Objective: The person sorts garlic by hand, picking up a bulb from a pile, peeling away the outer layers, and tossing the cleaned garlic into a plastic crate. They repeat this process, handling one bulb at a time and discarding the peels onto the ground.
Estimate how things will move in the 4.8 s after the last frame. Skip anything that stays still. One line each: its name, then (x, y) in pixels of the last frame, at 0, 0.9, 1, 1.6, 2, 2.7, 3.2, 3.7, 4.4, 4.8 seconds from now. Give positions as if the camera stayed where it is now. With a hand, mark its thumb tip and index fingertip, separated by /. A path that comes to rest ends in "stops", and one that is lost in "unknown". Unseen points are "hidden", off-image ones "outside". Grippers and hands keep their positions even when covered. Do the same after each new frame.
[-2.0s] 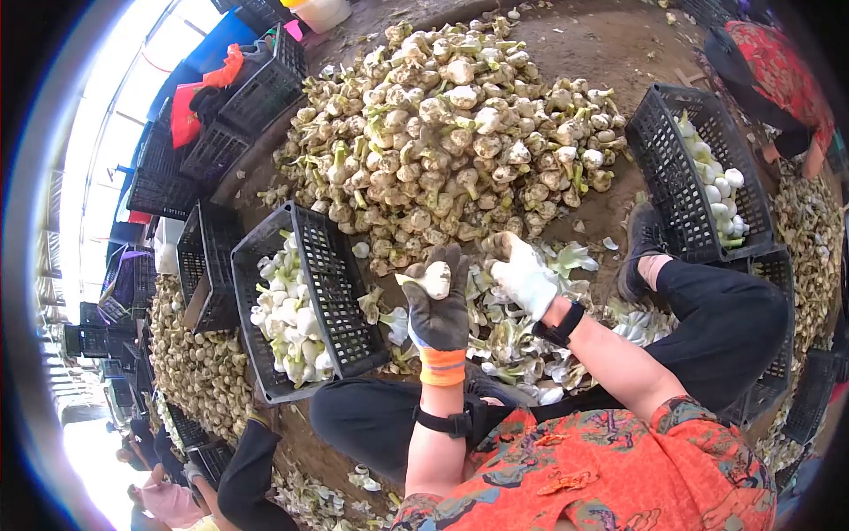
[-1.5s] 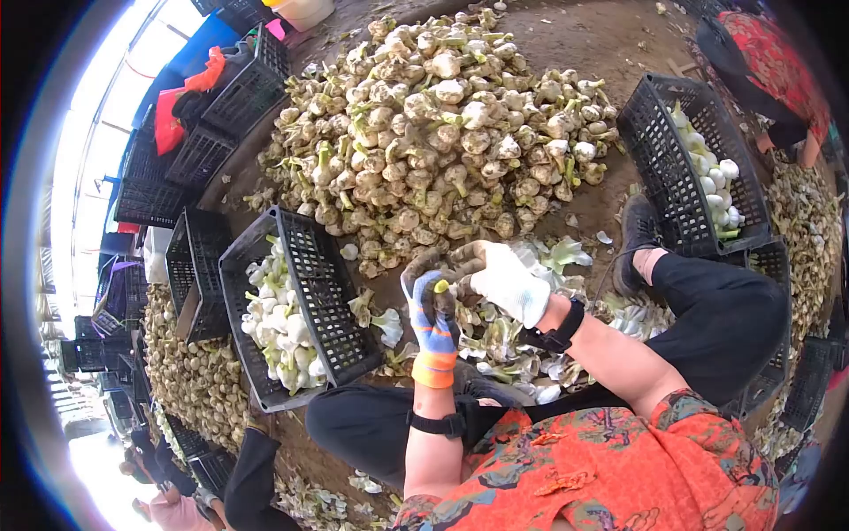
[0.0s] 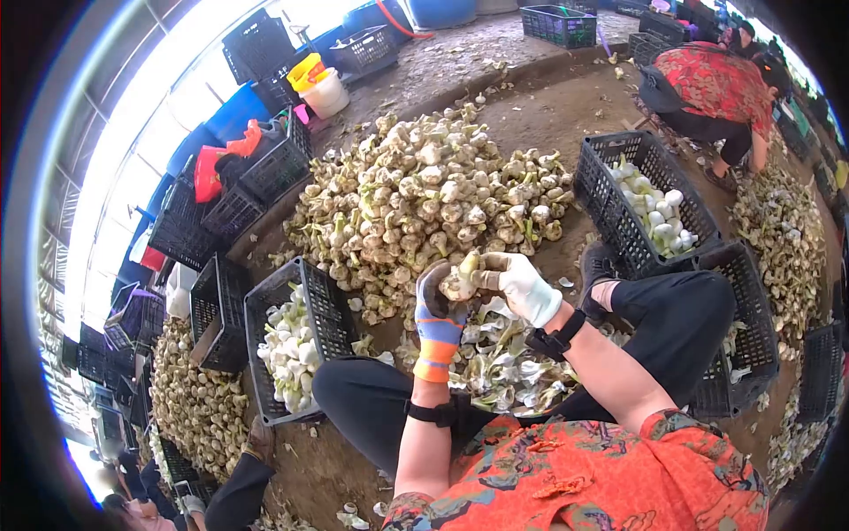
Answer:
garlic bulb: (459, 281) (471, 277) (473, 279) (486, 304) (477, 307) (474, 294) (470, 297) (513, 257) hidden hidden
left hand: (477, 300)/(445, 269) (478, 293)/(454, 263) (461, 286)/(451, 262) (495, 316)/(482, 274) (499, 329)/(471, 276) (448, 282)/(458, 261) (450, 278)/(449, 260) (461, 271)/(448, 257) (466, 284)/(447, 272) (454, 298)/(434, 288)
right hand: (474, 279)/(466, 268) (498, 280)/(491, 266) (501, 279)/(494, 266) (521, 269)/(518, 263) (496, 297)/(474, 266) (506, 277)/(507, 262) (481, 285)/(477, 284) (537, 245)/(518, 245) (512, 264)/(513, 257) (493, 257)/(500, 257)

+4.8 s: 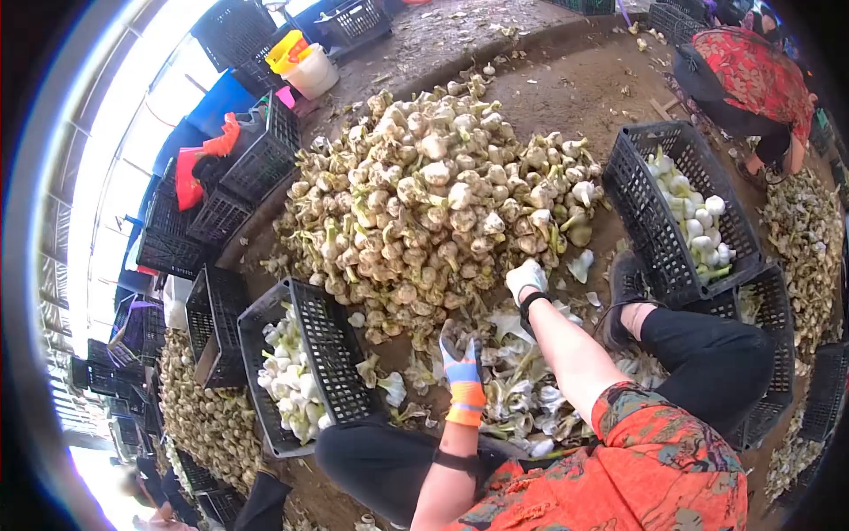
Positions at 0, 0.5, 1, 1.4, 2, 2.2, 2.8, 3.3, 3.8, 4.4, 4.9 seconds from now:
garlic bulb with long stem: hidden (480, 312) (492, 351) (492, 377) (488, 391) (494, 390) (463, 365) (672, 215) hidden hidden hidden
garlic bulb: hidden hidden hidden hidden hidden hidden hidden hidden (485, 309) (475, 370) (475, 378)
left hand: (470, 337)/(446, 323) (493, 328)/(460, 299) (509, 363)/(473, 327) (496, 382)/(477, 350) (505, 394)/(464, 341) (510, 386)/(479, 341) (434, 367)/(448, 345) (455, 338)/(446, 324) (464, 329)/(466, 322) (492, 375)/(458, 342) (497, 384)/(460, 350)
right hand: (513, 273)/(520, 270) (492, 298)/(485, 296) (510, 356)/(497, 338) (535, 366)/(514, 365) (519, 389)/(515, 364) (514, 391)/(512, 377) (533, 341)/(535, 329) (558, 273)/(552, 268) (505, 318)/(497, 310) (483, 382)/(477, 362) (489, 384)/(479, 364)

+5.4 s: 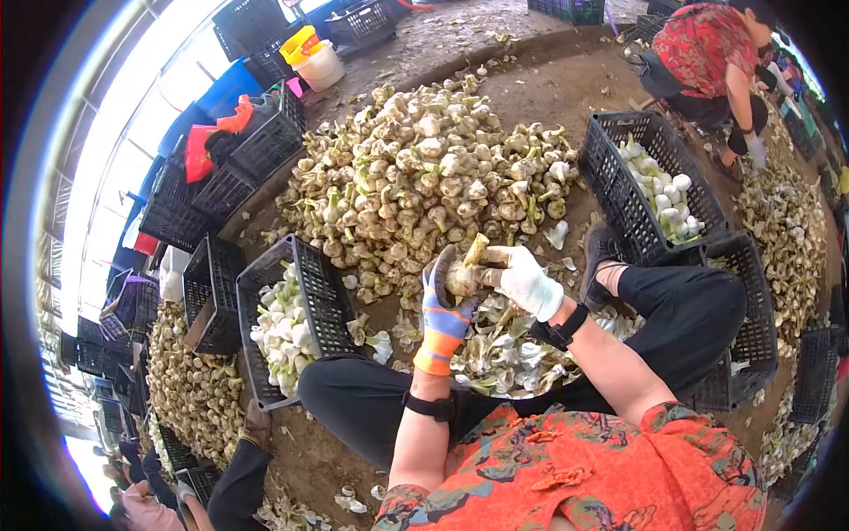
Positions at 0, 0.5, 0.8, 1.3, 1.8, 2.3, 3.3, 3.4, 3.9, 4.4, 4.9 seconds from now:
garlic bulb: (463, 276) (467, 268) (466, 273) (467, 279) (459, 286) (462, 293) (441, 271) (439, 268) (635, 187) hidden hidden
left hand: (480, 292)/(449, 251) (474, 283)/(450, 255) (456, 275)/(458, 257) (481, 280)/(457, 257) (468, 292)/(452, 260) (480, 311)/(461, 268) (410, 257)/(435, 249) (411, 254)/(432, 247) (431, 254)/(435, 246) (454, 252)/(459, 245) (478, 276)/(452, 248)
right hand: (476, 278)/(468, 263) (481, 272)/(474, 256) (506, 265)/(492, 244) (506, 272)/(495, 259) (501, 278)/(498, 260) (488, 282)/(480, 272) (516, 261)/(513, 262) (519, 272)/(520, 266) (543, 197)/(537, 194) (476, 248)/(478, 236) (468, 257)/(466, 254)

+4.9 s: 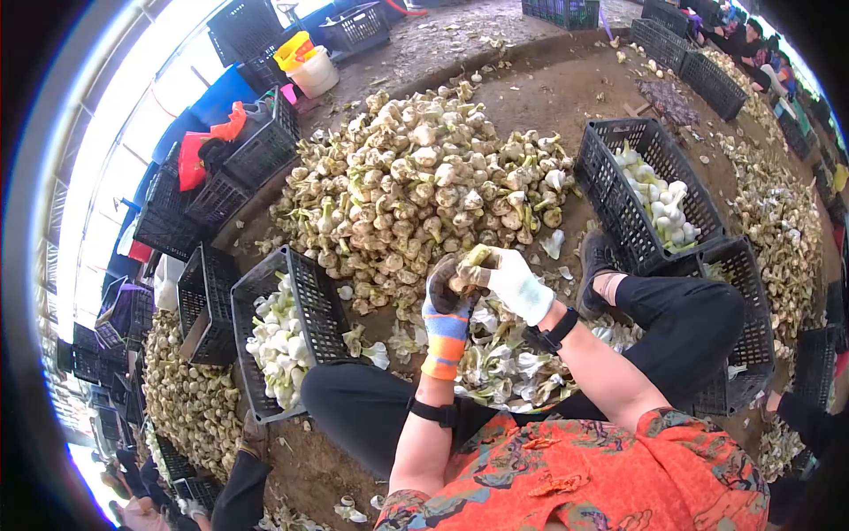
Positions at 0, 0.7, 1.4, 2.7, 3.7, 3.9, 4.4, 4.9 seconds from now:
garlic bulb: (464, 275) (470, 285) (464, 296) (451, 291) hidden hidden hidden hidden
garlic bulb: hidden hidden hidden hidden (441, 272) (444, 279) (453, 286) (457, 287)
left hand: (476, 291)/(449, 262) (474, 296)/(450, 269) (476, 297)/(466, 278) (451, 298)/(439, 280) (454, 287)/(432, 260) (454, 292)/(430, 267) (447, 298)/(438, 273) (450, 296)/(435, 272)
right hand: (467, 273)/(463, 270) (484, 287)/(474, 276) (493, 291)/(484, 285) (472, 296)/(468, 295) (452, 256)/(446, 263) (444, 272)/(442, 266) (459, 288)/(452, 280) (480, 290)/(471, 278)

